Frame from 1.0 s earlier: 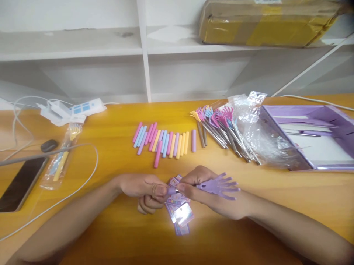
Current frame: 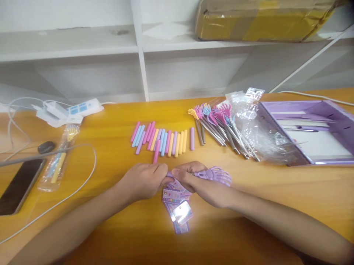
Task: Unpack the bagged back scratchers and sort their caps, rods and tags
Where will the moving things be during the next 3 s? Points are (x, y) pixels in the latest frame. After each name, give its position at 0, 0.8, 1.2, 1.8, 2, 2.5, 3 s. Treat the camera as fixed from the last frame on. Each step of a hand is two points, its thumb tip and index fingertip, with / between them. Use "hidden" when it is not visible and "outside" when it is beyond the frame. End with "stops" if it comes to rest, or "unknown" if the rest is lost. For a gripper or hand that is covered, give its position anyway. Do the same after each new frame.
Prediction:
purple-claw back scratcher rod: (194, 174) (218, 161) (227, 142) (233, 129) (231, 129) (227, 130) hidden
purple handle cap: (168, 174) (130, 152) (111, 126) (122, 133) (124, 135) (116, 146) (116, 146)
clear plastic bag: (61, 157) (61, 157) (61, 157) (61, 157) (61, 157) (61, 157) (67, 132)
left hand: (173, 179)/(160, 179) (145, 153)/(139, 155) (117, 129)/(111, 120) (125, 133)/(124, 127) (127, 134)/(129, 128) (117, 129)/(119, 125) (79, 136)/(67, 132)
right hand: (169, 172)/(190, 184) (198, 153)/(223, 171) unknown

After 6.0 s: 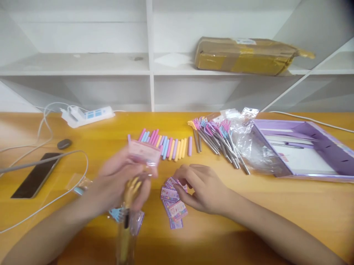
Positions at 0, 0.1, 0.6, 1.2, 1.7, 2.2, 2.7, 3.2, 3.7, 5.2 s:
yellow-claw back scratcher rod: (128, 208) (148, 199) (156, 203) (147, 201) (144, 197) (144, 200) (175, 179) (177, 174) (176, 173) (185, 176)
yellow handle cap: (124, 247) (140, 236) (141, 239) (124, 231) (127, 225) (120, 224) (156, 198) (158, 192) (158, 193) hidden
clear plastic bag: (128, 219) (146, 211) (151, 215) (141, 209) (139, 206) (138, 207) (197, 156) (240, 116) (312, 89) (251, 137)
pink paper tag: (144, 156) (163, 161) (168, 168) (168, 170) (181, 167) (180, 178) (180, 187) stops
left hand: (153, 167)/(159, 172) (165, 169)/(165, 171) (168, 186)/(172, 168) (168, 184)/(172, 169) (162, 177)/(165, 166) (170, 186)/(172, 182) (168, 195)/(176, 200) (170, 195)/(174, 197) (168, 190)/(174, 193) (171, 181)/(167, 179)
right hand: (177, 183)/(177, 181) (176, 181)/(178, 178) (172, 167)/(172, 164) (173, 166)/(174, 169) (183, 159)/(186, 165) (167, 184)/(168, 175) (224, 130)/(220, 137) (226, 125)/(220, 134) (302, 101)/(304, 89) (164, 179)/(175, 190)

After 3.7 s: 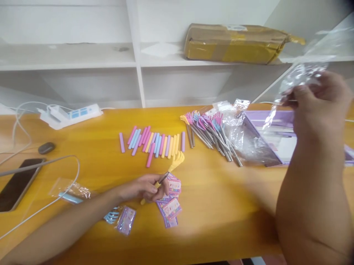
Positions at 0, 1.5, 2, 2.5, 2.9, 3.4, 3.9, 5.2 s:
yellow-claw back scratcher rod: (168, 173) (176, 176) (177, 171) (184, 174) (186, 174) (187, 175) (181, 174) (231, 118)
yellow handle cap: (149, 195) hidden hidden hidden hidden hidden hidden (116, 134)
clear plastic bag: (301, 77) (242, 131) (242, 131) (242, 131) (242, 131) (242, 131) (242, 131) hidden
left hand: (159, 192)/(167, 194) (164, 181)/(160, 179) (161, 177)/(160, 175) (162, 182)/(161, 182) (165, 184)/(164, 187) (163, 186)/(159, 189) (158, 182)/(151, 190) (119, 140)/(113, 130)
right hand: (291, 91)/(293, 78) (155, 180)/(168, 190) (157, 174)/(166, 187) (161, 178)/(180, 189) (163, 180)/(185, 189) (164, 181)/(184, 192) (158, 178)/(175, 187) (225, 123)/(235, 128)

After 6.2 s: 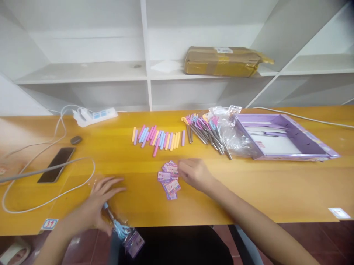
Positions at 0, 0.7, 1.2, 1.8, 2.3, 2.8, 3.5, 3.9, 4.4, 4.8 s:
blue-claw back scratcher rod: (115, 222) (151, 162) (150, 180) (150, 179) (151, 182) (145, 176) (158, 184) (176, 170) (172, 161) (172, 160)
blue handle cap: (106, 206) (133, 185) (141, 192) (137, 189) (137, 188) (141, 187) (150, 191) (162, 173) (158, 167) (155, 165)
clear plastic bag: (113, 218) (153, 161) (148, 182) (147, 181) (147, 183) (146, 177) (158, 183) (192, 153) (225, 115) (229, 114)
purple paper tag: (134, 243) (169, 147) (168, 157) (166, 160) (168, 164) (178, 157) hidden hidden (173, 167) (173, 167)
left hand: (113, 232)/(126, 188) (160, 164)/(155, 165) (160, 172)/(162, 158) (159, 175)/(160, 160) (161, 179)/(164, 165) (155, 169)/(156, 163) (164, 184)/(164, 184) (163, 184)/(163, 186) (160, 174)/(160, 182) (159, 172)/(164, 176)
right hand: (181, 165)/(185, 174) (170, 161)/(171, 156) (176, 160)/(177, 159) (175, 166)/(167, 155) (173, 161)/(171, 163) (181, 155)/(182, 161) (175, 159)/(180, 171) (216, 138)/(209, 147) (238, 105)/(238, 114) (237, 104)/(237, 107)

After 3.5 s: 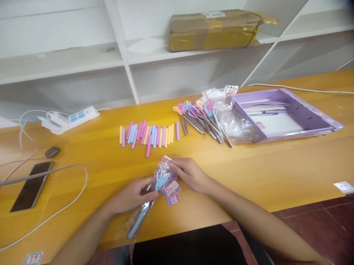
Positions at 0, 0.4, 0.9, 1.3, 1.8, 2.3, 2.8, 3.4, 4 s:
blue-claw back scratcher rod: (154, 192) (172, 171) (167, 162) (166, 160) (166, 161) (166, 162) (168, 164) (178, 189) (179, 188)
blue handle cap: (138, 222) (154, 187) (150, 179) (149, 177) (149, 176) (150, 178) (151, 179) (157, 190) (158, 188)
clear plastic bag: (150, 199) (187, 156) (224, 100) (223, 97) (218, 113) (224, 114) (236, 117) stops
left hand: (160, 194)/(161, 192) (159, 194)/(159, 195) (153, 184)/(155, 190) (152, 181)/(160, 182) (152, 179)/(160, 180) (153, 182)/(160, 180) (152, 183)/(154, 190) (158, 193)/(158, 190) (157, 192)/(152, 192)
right hand: (169, 163)/(176, 174) (214, 131)/(206, 142) (238, 85)/(238, 96) (232, 85)/(231, 87) (212, 106)/(208, 100) unknown

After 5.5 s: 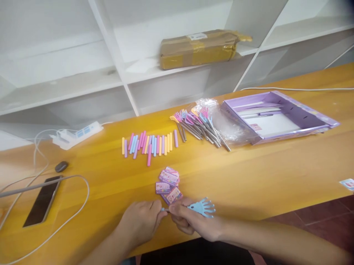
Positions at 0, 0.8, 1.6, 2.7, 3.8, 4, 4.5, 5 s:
blue-claw back scratcher rod: (188, 208) (212, 111) (230, 153) (268, 171) hidden hidden hidden hidden
blue handle cap: (163, 210) (106, 142) (122, 143) (123, 147) stops
pile of back scratcher rods: (200, 127) (200, 127) (200, 127) (200, 127) (199, 126) (198, 126) (191, 128) (195, 132)
left hand: (163, 210)/(157, 215) (111, 143)/(111, 141) (120, 143)/(121, 140) (113, 145)/(116, 146) (116, 148)/(118, 150) stops
right hand: (170, 206)/(186, 219) (213, 114)/(225, 115) (218, 130)/(231, 132) (280, 170)/(272, 168) (215, 128)/(216, 132) (207, 130)/(212, 128) (192, 133)/(201, 123) (205, 126)/(212, 120)

